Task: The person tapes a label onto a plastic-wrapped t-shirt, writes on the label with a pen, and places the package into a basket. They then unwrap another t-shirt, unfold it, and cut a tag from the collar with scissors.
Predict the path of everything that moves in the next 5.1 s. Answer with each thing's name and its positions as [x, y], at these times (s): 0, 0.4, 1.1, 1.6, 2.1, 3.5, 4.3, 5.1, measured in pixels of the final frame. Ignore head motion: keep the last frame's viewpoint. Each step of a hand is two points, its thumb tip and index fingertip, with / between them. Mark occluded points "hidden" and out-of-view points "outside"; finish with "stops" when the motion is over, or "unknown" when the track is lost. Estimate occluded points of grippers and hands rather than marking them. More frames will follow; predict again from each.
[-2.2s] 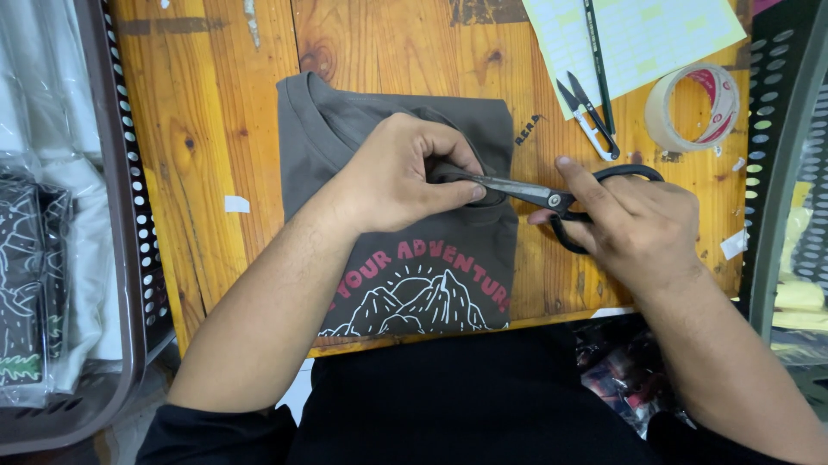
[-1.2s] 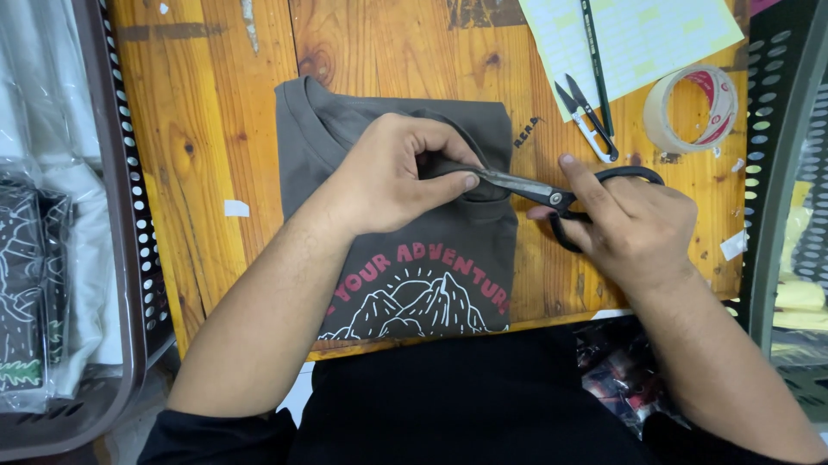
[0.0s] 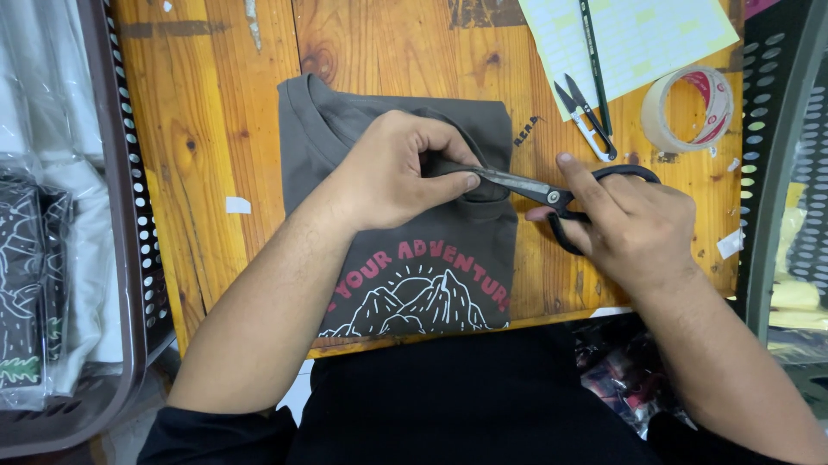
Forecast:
black-handled large scissors: [558, 199] [556, 198] [558, 198] [557, 199] [558, 199] [576, 208] [563, 212] [591, 212]
left hand: [478, 178]/[479, 178] [477, 179]/[477, 182] [479, 185]/[485, 182] [479, 189]/[482, 189] [481, 189]/[485, 186] [500, 196]/[495, 183] [490, 194]/[482, 190] [481, 174]/[486, 176]
right hand: [530, 205]/[563, 154] [530, 201]/[563, 157] [531, 198]/[567, 153] [531, 197]/[565, 153] [527, 202]/[561, 155] [538, 227]/[579, 169] [531, 214]/[567, 172] [558, 230]/[576, 187]

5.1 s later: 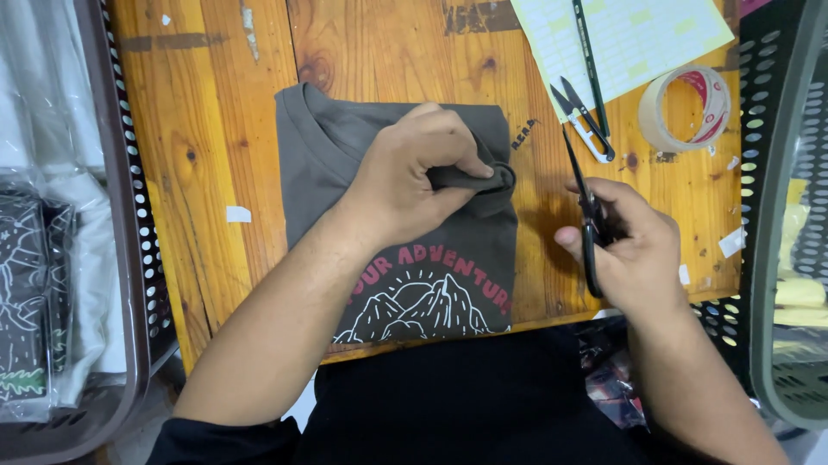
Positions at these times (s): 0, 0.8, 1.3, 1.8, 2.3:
black-handled large scissors: [589, 213] [565, 155] [552, 157] [548, 155] [542, 159]
left hand: [477, 178]/[481, 179] [474, 174]/[466, 151] [487, 181]/[500, 151] [490, 187]/[507, 163] [482, 191]/[484, 178]
right hand: [556, 231]/[573, 188] [506, 180]/[533, 137] [498, 185]/[508, 147] [499, 190]/[503, 143] [495, 187]/[505, 139]

